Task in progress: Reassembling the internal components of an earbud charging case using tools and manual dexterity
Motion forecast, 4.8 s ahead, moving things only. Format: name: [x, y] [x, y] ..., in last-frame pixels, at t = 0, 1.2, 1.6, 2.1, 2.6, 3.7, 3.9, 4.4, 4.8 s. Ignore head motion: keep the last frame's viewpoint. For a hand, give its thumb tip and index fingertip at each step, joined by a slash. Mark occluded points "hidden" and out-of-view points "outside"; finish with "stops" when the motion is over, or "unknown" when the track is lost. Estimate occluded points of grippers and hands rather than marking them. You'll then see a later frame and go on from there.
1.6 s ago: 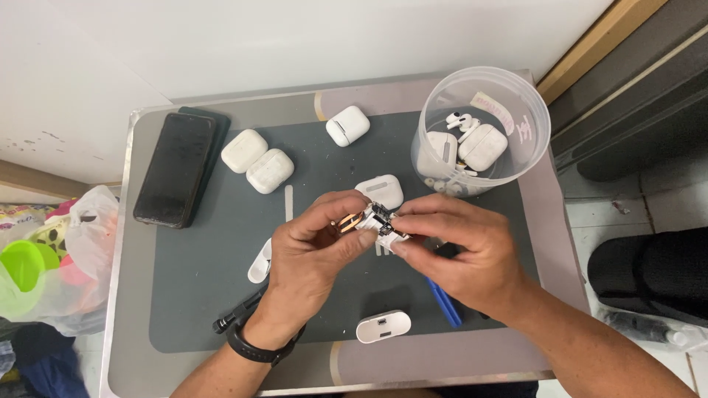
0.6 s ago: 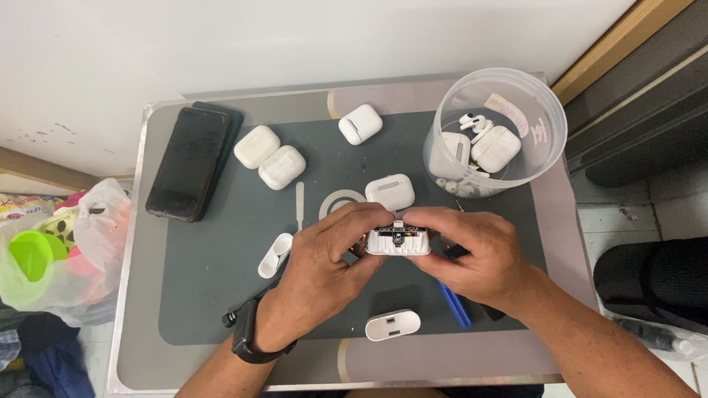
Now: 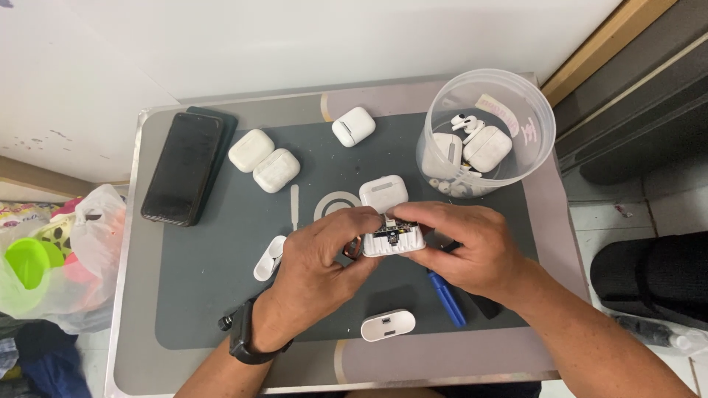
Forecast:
white earbud case inner assembly with circuit board and copper coil: [393, 239] [393, 237] [397, 233] [401, 218] [400, 222] [387, 238] [387, 237] [386, 240] [394, 200]
left hand: [380, 248]/[379, 229] [382, 247]/[383, 228] [382, 244]/[383, 208] [377, 237]/[371, 206] [384, 253]/[380, 216] [392, 243]/[377, 246] [390, 240]/[374, 249] [382, 251]/[389, 229] [410, 202]/[380, 207]
right hand: [398, 243]/[398, 216] [410, 253]/[406, 215] [406, 249]/[406, 217] [404, 233]/[416, 208] [399, 238]/[411, 209] [394, 262]/[395, 225] [392, 262]/[393, 224] [391, 259]/[391, 223] [398, 224]/[399, 182]

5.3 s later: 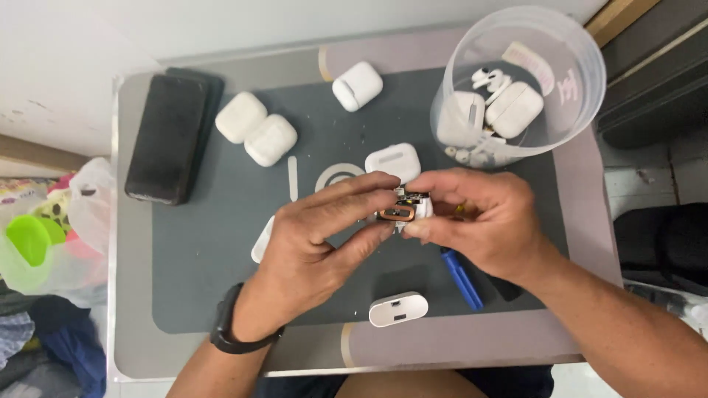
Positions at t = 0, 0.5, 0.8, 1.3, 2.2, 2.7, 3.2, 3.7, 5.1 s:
white earbud case inner assembly with circuit board and copper coil: [404, 207] [397, 208] [394, 205] [393, 201] [394, 207] [392, 206] [400, 224] [405, 240] [402, 221]
left hand: [386, 228]/[394, 197] [383, 219]/[369, 208] [390, 218]/[366, 196] [389, 219]/[383, 207] [383, 216]/[374, 223] [386, 220]/[388, 195] [386, 241]/[386, 196] [382, 251]/[391, 231] [381, 239]/[387, 211]
right hand: [410, 229]/[410, 186] [402, 229]/[409, 193] [398, 219]/[410, 200] [396, 215]/[409, 204] [405, 227]/[405, 191] [403, 223]/[395, 189] [416, 230]/[407, 209] [420, 237]/[421, 228] [410, 235]/[407, 203]

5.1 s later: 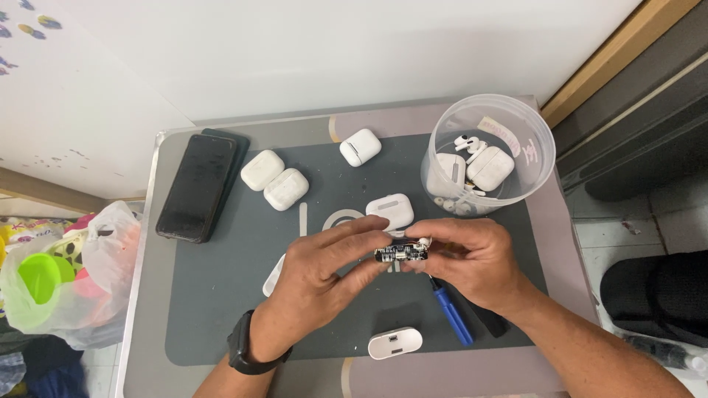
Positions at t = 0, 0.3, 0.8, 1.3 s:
left hand: [384, 265]/[389, 240] [379, 259]/[387, 233] [377, 267]/[390, 228] [378, 264]/[389, 226]
right hand: [409, 264]/[407, 235] [416, 258]/[415, 254] [417, 266]/[416, 260] [409, 263]/[408, 259]

